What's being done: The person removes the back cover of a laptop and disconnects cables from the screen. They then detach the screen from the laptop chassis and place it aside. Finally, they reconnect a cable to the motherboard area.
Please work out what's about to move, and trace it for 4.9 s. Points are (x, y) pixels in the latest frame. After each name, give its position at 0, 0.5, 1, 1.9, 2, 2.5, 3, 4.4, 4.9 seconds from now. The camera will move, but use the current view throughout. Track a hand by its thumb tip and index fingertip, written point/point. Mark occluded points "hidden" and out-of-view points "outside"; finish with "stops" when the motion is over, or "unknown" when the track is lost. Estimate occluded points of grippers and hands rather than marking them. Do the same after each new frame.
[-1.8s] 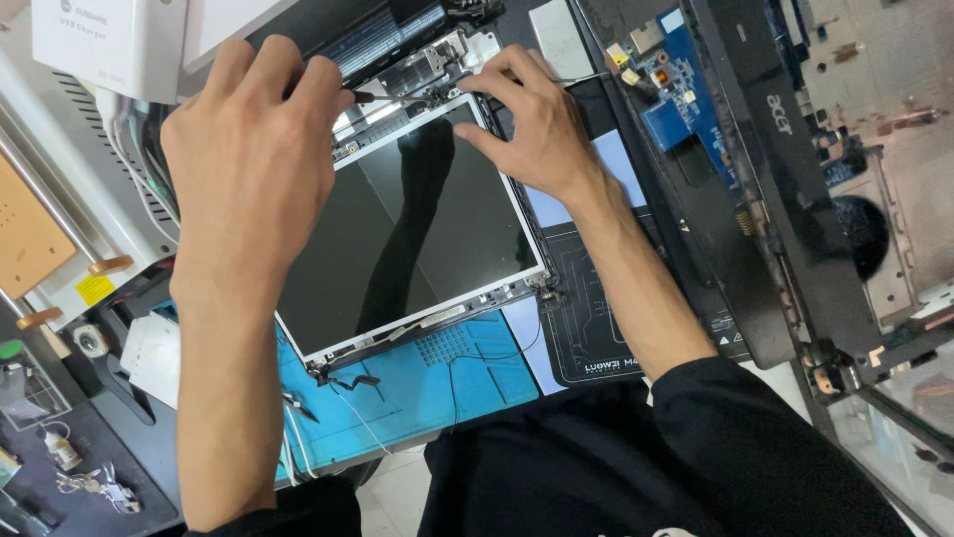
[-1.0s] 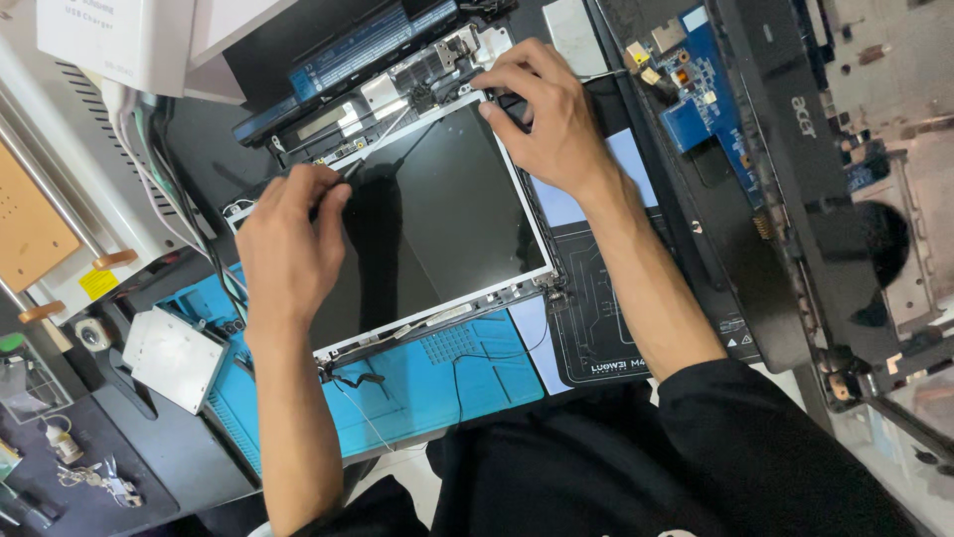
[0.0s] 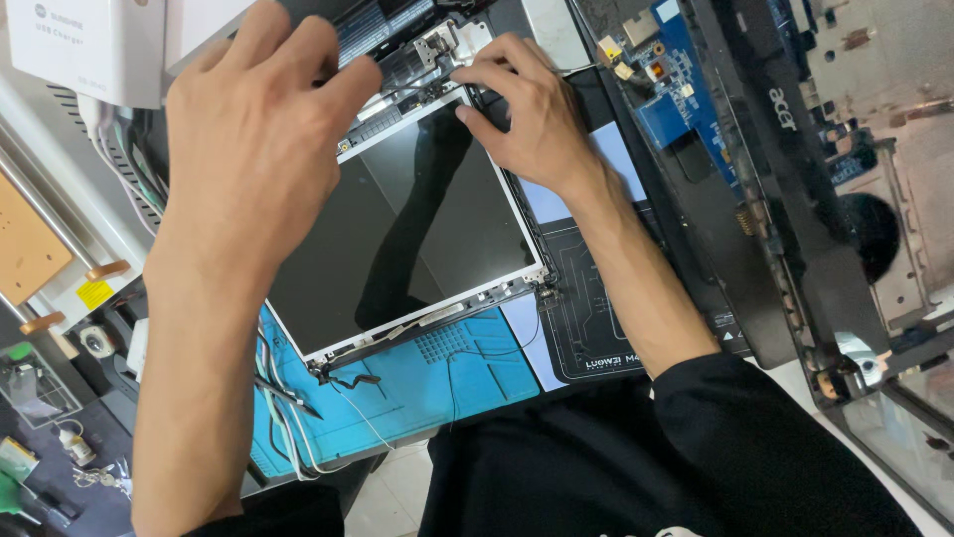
black-handled screwdriver: (391, 92) hidden hidden hidden hidden (378, 70) (391, 85) hidden (394, 89)
left hand: (326, 109)/(343, 95) (370, 44)/(374, 52) unknown
right hand: (464, 112)/(461, 79) (460, 113)/(460, 84) (457, 121)/(457, 83) (459, 122)/(461, 81) (458, 122)/(460, 80) (487, 85)/(479, 56) (464, 113)/(459, 85) (462, 108)/(461, 80) (463, 102)/(472, 90)

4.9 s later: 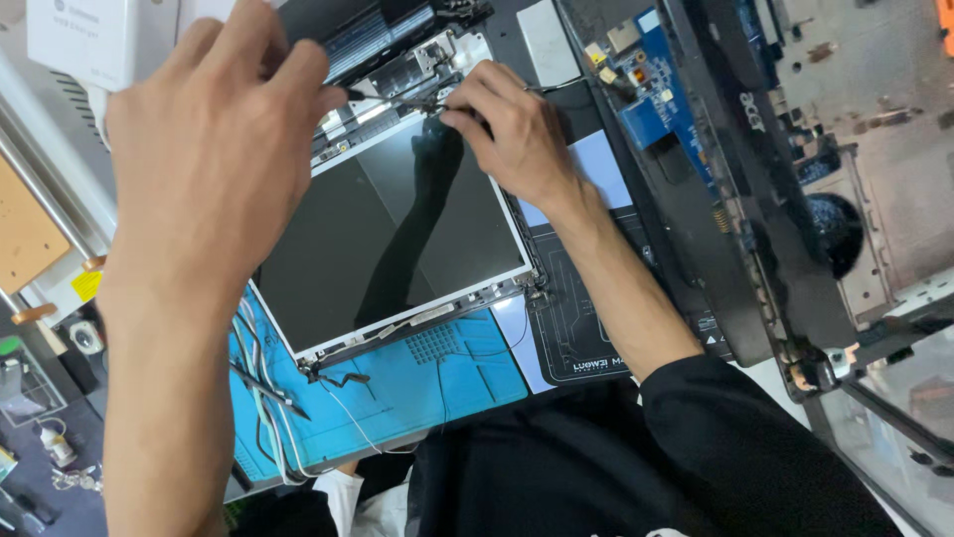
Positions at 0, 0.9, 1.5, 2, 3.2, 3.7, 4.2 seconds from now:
black-handled screwdriver: (373, 98) (408, 74) (449, 82) (491, 99) (433, 138) (379, 242) (330, 293)
left hand: (326, 88)/(300, 89) (399, 80)/(375, 85) (424, 114)/(412, 120) (480, 143)/(459, 150) (407, 179)/(403, 189) (342, 286)/(344, 285) (311, 347)/(311, 343)
right hand: (445, 113)/(454, 102) (515, 103)/(506, 116) (488, 159)/(499, 169) (491, 160)/(504, 165) (485, 161)/(495, 169) (413, 157)/(407, 159) (386, 217)/(367, 174)

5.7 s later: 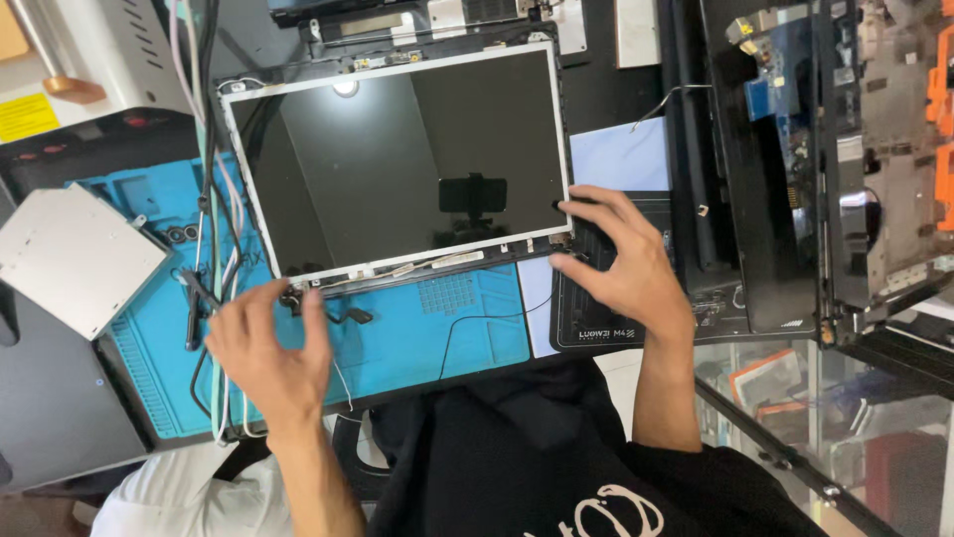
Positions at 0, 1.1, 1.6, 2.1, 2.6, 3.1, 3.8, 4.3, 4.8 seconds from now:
long metal hinge bracket: (569, 172) (590, 183) (651, 101) (511, 106) (473, 19) outside (482, 2) stops
left hand: (305, 298)/(279, 289) (487, 263)/(484, 220) (481, 264)/(481, 220) (477, 265)/(478, 222) (476, 268)/(477, 225) (475, 267)/(476, 226) (424, 261)/(402, 218) (321, 271)/(268, 250) (270, 275)/(249, 258)
right hand: (558, 257)/(564, 206) (624, 252)/(633, 246) (715, 177)/(712, 175) (591, 151)/(562, 152) (562, 5)/(549, 10) outside (542, 114)/(559, 45) (545, 164)/(562, 118) (571, 146)/(568, 117)

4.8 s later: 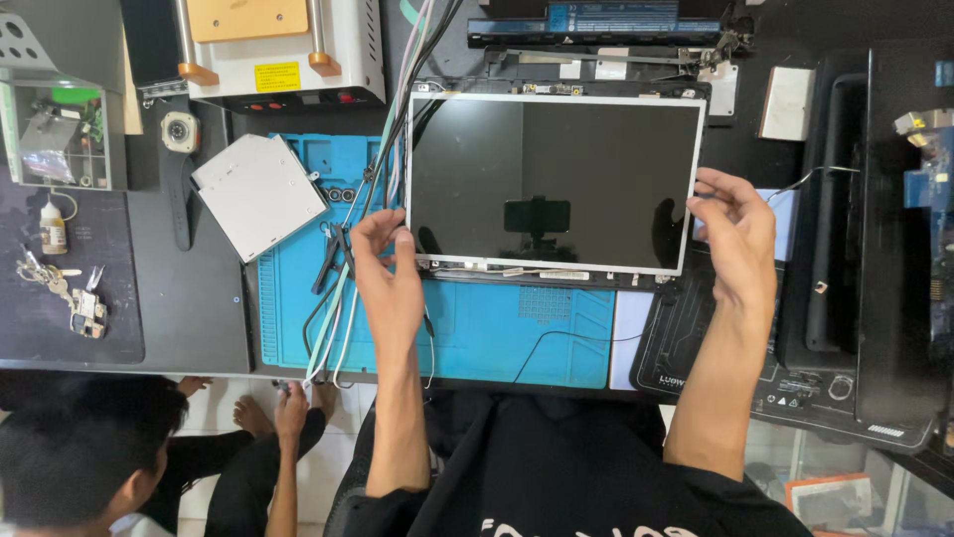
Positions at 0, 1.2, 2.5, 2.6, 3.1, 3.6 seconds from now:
laptop LCD panel with silver edges: (552, 182) (555, 181) (552, 169) (547, 164) (515, 180) (501, 192)
left hand: (404, 235)/(392, 215) (393, 243)/(384, 221) (389, 199)/(394, 183) (378, 191)/(384, 173) (356, 235)/(357, 206) (348, 248)/(349, 221)
right hand: (696, 201)/(699, 176) (707, 179)/(704, 166) (724, 165)/(700, 146) (720, 157)/(696, 137) (682, 199)/(682, 147) (670, 239)/(670, 188)

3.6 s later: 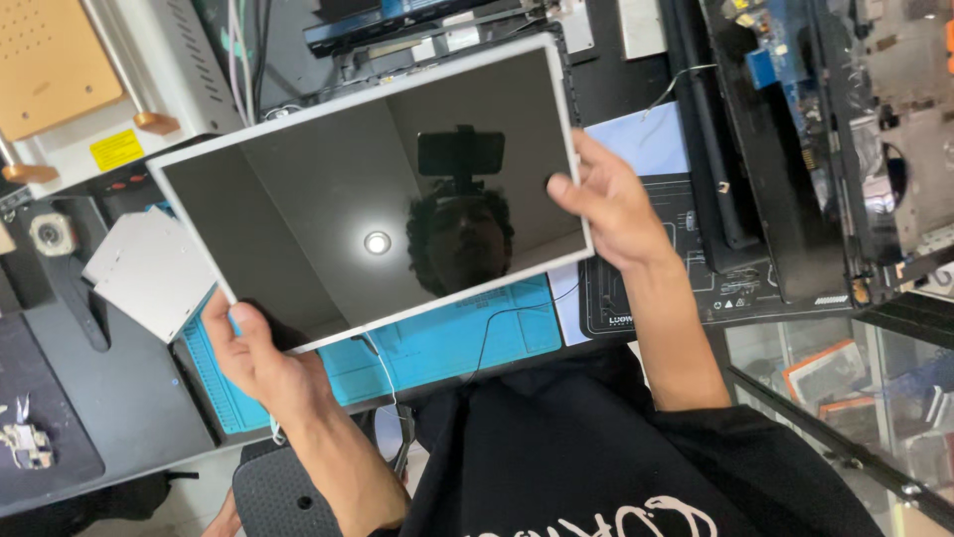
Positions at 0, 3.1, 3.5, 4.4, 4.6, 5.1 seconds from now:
laptop LCD panel with silver edges: (385, 197) (897, 236) stops
left hand: (241, 310)/(238, 281) (707, 74)/(680, 86) (651, 214)/(654, 180) (633, 194)/(625, 188) (629, 201)/(622, 196) (620, 198)/(617, 193)
right hand: (556, 186)/(542, 136) outside/(937, 314) (831, 322)/(844, 319) (844, 285)/(844, 290) (847, 281)/(851, 286) (866, 282)/(851, 298)

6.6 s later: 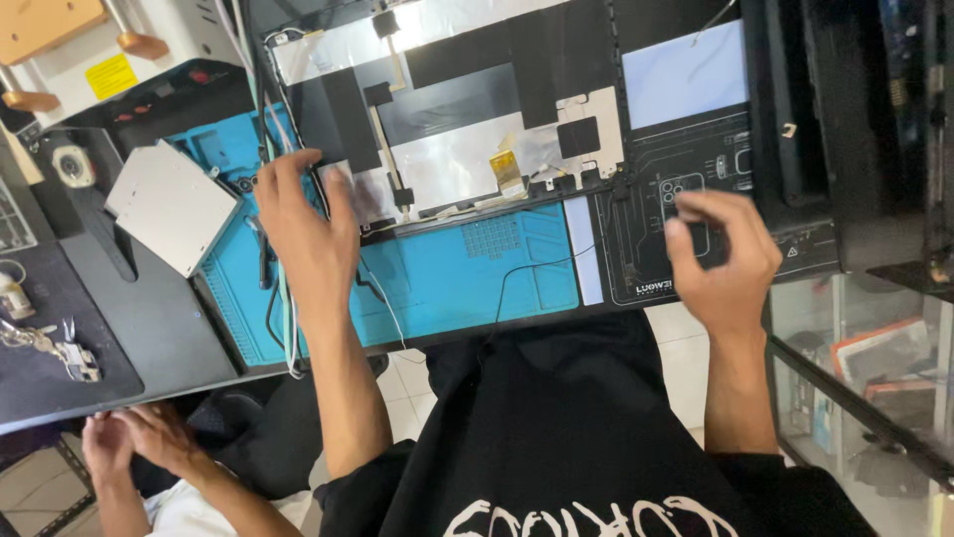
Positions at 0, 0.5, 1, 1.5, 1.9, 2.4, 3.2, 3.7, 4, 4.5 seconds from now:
foil-lined laptop lid cover: (452, 107) (446, 97) (460, 88) (449, 88) (442, 98) stops
display cable with yellow connector: (365, 283) (365, 283) (365, 283) (365, 283) (365, 283) (371, 273) (325, 273) (318, 274) (303, 277) (413, 270)
left hand: (336, 176)/(316, 158) (314, 164)/(291, 145) (324, 164)/(305, 146) (350, 200)/(349, 155) (331, 238)/(332, 208) (367, 260)/(354, 240) (345, 260)/(344, 254) (331, 270)/(325, 264) (311, 278)/(298, 276) (425, 267)/(410, 252)
right hand: (679, 222)/(691, 199) (619, 79)/(643, 15) (620, 79)/(635, 12) (517, 167)/(513, 112) (457, 231)/(449, 212) (426, 243)/(411, 228) (428, 237)/(411, 217) (540, 192)/(522, 160) (566, 189)/(567, 160) (569, 184)/(570, 174)

